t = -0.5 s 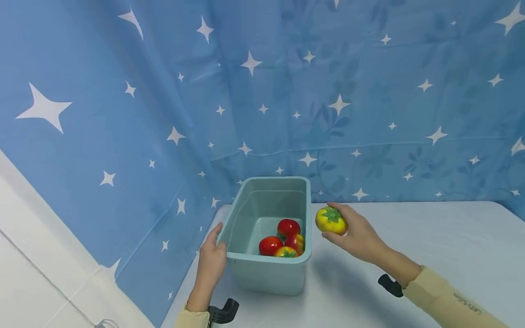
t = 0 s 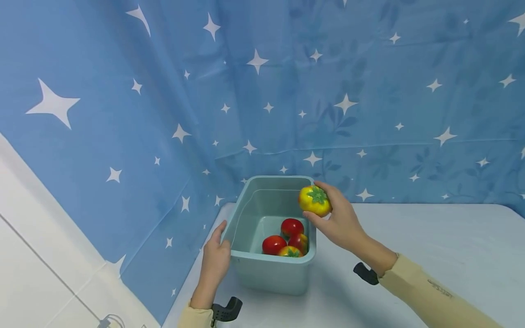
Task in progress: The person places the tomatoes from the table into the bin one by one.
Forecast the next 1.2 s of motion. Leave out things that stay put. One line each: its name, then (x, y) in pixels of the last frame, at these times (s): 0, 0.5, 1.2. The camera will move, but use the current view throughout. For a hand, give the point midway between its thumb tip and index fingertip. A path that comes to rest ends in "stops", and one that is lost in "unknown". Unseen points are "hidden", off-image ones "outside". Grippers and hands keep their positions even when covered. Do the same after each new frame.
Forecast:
yellow tomato with green stem: (314, 200) (284, 210) (256, 252)
right hand: (313, 199) (282, 209) (278, 223)

